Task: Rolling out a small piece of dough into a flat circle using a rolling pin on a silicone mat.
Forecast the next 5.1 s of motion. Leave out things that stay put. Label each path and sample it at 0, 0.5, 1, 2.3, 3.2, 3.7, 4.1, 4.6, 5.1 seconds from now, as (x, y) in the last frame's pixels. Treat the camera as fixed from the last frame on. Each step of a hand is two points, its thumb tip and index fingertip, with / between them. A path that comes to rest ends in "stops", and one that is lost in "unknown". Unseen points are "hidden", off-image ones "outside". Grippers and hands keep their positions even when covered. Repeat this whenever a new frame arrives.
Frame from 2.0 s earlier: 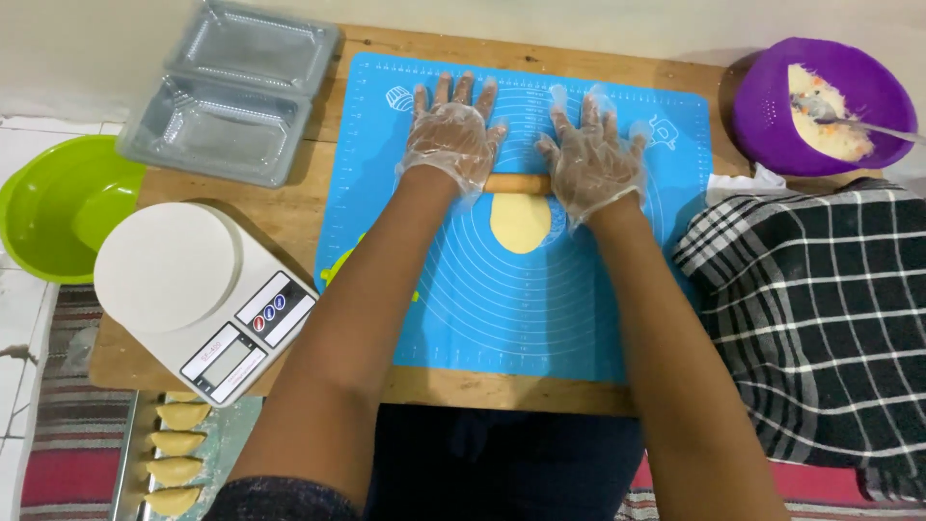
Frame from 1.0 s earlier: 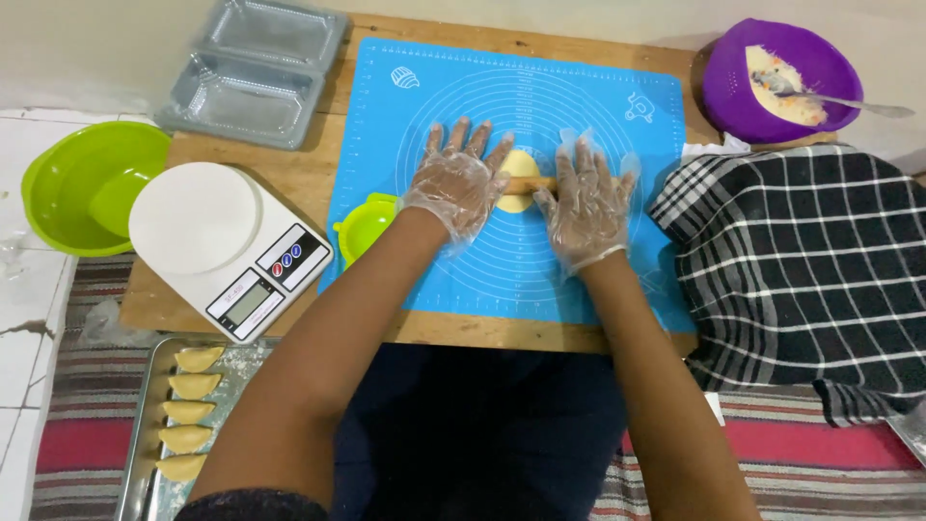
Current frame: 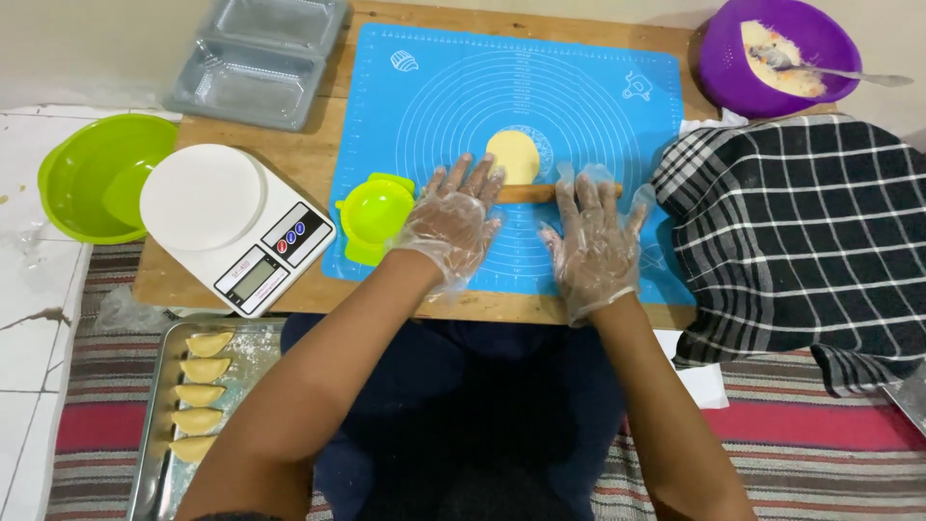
wooden rolling pin: (524, 192) (513, 147) (509, 119) (677, 143) (627, 149) (607, 155) (591, 131) (563, 131) (538, 146)
pale yellow piece of dough: (512, 161) (514, 167) (514, 164) (515, 165) (556, 141) (553, 134) (525, 154) stops
left hand: (494, 217)/(498, 169) (492, 116)/(485, 83) (488, 51)/(482, 15) (501, 130)/(500, 134) (537, 120)/(541, 110) (536, 115)/(539, 106) (502, 146)/(496, 145) (459, 108)/(448, 86) (506, 115)/(493, 96)
right hand: (542, 232)/(565, 182) (535, 127)/(548, 101) (529, 83)/(541, 60) (636, 155)/(635, 152) (593, 152)/(598, 157) (590, 146)/(587, 147) (559, 146)/(575, 150) (564, 152)/(577, 129) (565, 122)/(572, 108)

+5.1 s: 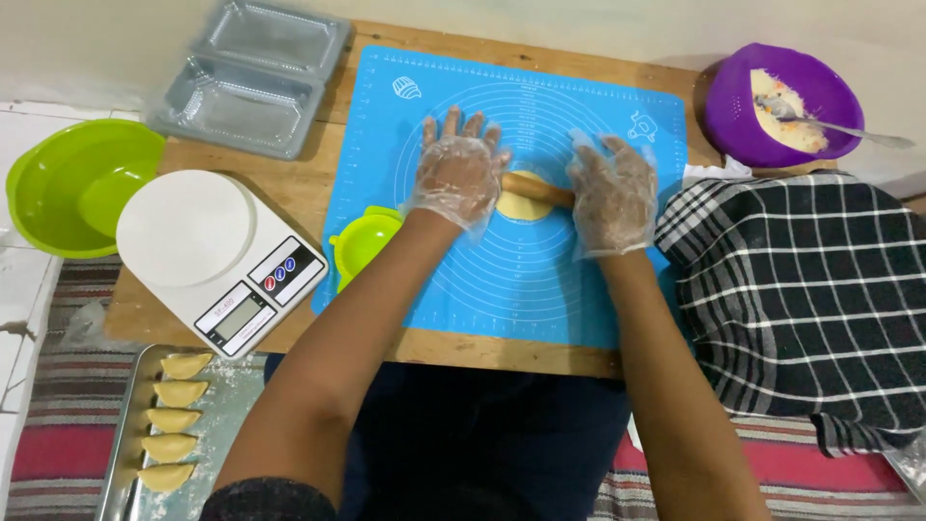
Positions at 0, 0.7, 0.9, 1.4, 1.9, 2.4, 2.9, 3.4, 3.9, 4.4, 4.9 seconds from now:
wooden rolling pin: (538, 190) (531, 198) (528, 207) (528, 221) (526, 181) (524, 169) (518, 197) (518, 223) (520, 203) (518, 172) (524, 190)
left hand: (506, 156)/(493, 131) (495, 188)/(491, 148) (491, 211)/(488, 162) (501, 228)/(475, 182) (488, 138)/(469, 106) (490, 123)/(483, 86) (487, 178)/(487, 140) (485, 235)/(483, 185) (486, 184)/(476, 144) (484, 125)/(467, 91) (503, 178)/(499, 136)
right hand: (568, 168)/(576, 153) (566, 179)/(578, 157) (563, 194)/(576, 167) (560, 213)/(576, 180) (553, 143)/(569, 105) (547, 125)/(564, 89) (543, 175)/(561, 145) (546, 220)/(560, 186) (544, 186)/(554, 150) (536, 129)/(541, 93) (548, 173)/(555, 134)

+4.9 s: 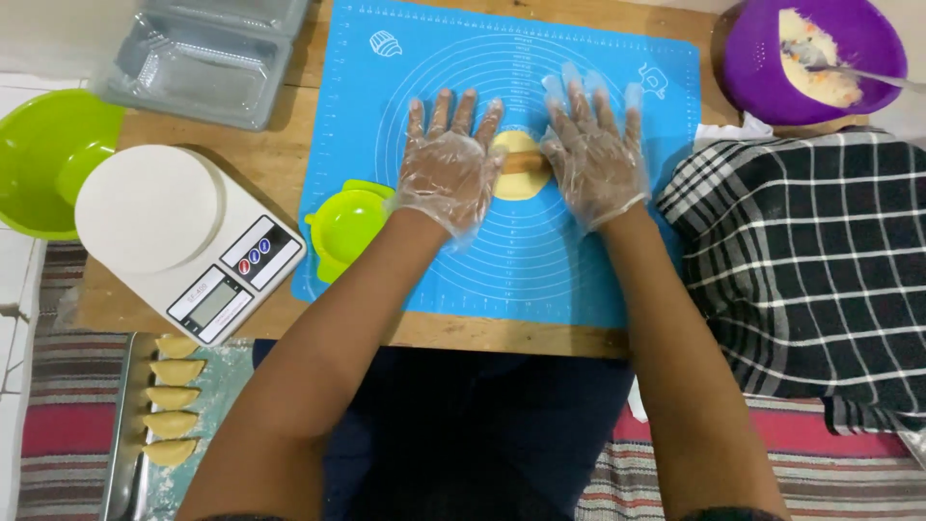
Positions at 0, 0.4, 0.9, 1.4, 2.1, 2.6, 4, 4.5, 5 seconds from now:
wooden rolling pin: (521, 162) (522, 189) (523, 185) (528, 142) (525, 183) (529, 210) (530, 153) (526, 168) (518, 176)
pale yellow piece of dough: (515, 165) (515, 172) (513, 176) (516, 177) (522, 184) (523, 211) (526, 150) (521, 168) (514, 173)
left hand: (497, 150)/(492, 103) (493, 196)/(492, 147) (498, 164)/(469, 121) (499, 78)/(475, 39) (498, 175)/(497, 125) (494, 220)/(493, 164) (509, 158)/(505, 131) (505, 197)/(506, 183) (489, 187)/(487, 167)
right hand: (546, 143)/(554, 98) (547, 198)/(566, 156) (551, 187)/(560, 151) (551, 98)/(567, 60) (547, 176)/(572, 129) (541, 219)/(569, 175) (553, 125)/(566, 91) (552, 147)/(558, 121) (549, 166)/(559, 133)

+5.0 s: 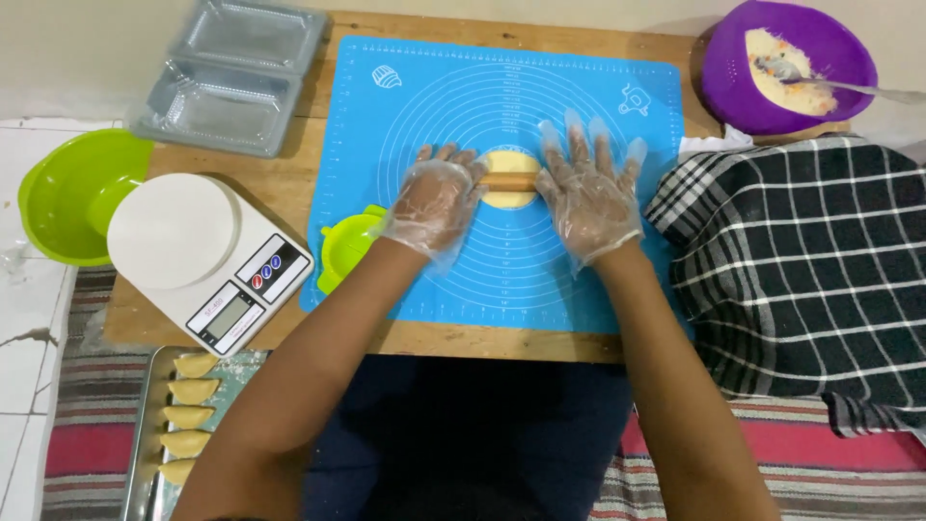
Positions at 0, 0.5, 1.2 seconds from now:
wooden rolling pin: (512, 181) (516, 201) (511, 186)
left hand: (485, 193)/(483, 174) (462, 218)/(485, 202) (468, 182)/(472, 159)
right hand: (539, 169)/(548, 139) (550, 220)/(553, 181) (546, 189)/(552, 154)

